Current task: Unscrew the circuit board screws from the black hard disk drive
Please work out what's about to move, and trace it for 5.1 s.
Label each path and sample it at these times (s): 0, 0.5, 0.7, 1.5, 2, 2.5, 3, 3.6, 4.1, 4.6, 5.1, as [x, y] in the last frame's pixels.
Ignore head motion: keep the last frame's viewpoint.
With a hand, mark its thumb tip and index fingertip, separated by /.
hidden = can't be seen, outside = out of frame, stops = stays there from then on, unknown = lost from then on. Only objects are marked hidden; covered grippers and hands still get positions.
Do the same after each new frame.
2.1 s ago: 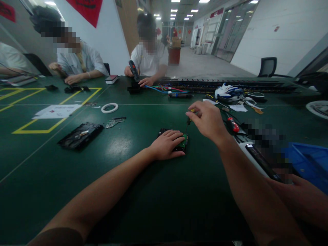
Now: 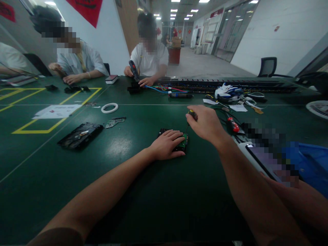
right hand: [188, 114]/[185, 108] [186, 115]/[188, 112] [185, 114]/[190, 114] [189, 113]/[187, 109] [190, 112]/[188, 108] [189, 113]/[188, 111] [192, 111]/[188, 108] [190, 112]/[188, 110] [190, 111]/[189, 110] [191, 112]/[188, 110] [190, 111]/[191, 112]

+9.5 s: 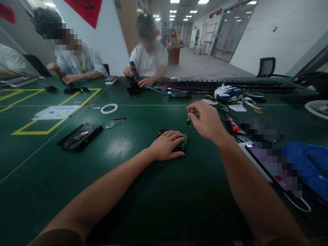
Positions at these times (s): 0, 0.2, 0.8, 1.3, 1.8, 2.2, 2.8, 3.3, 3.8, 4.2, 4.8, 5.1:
right hand: [192, 113]/[187, 111] [193, 113]/[187, 111] [185, 115]/[191, 113] [189, 114]/[186, 112] [190, 113]/[187, 111] [191, 113]/[187, 111] [191, 113]/[187, 111] [191, 113]/[186, 111] [189, 113]/[186, 113] [188, 113]/[186, 113] [187, 112]/[186, 113] [190, 113]/[187, 112]

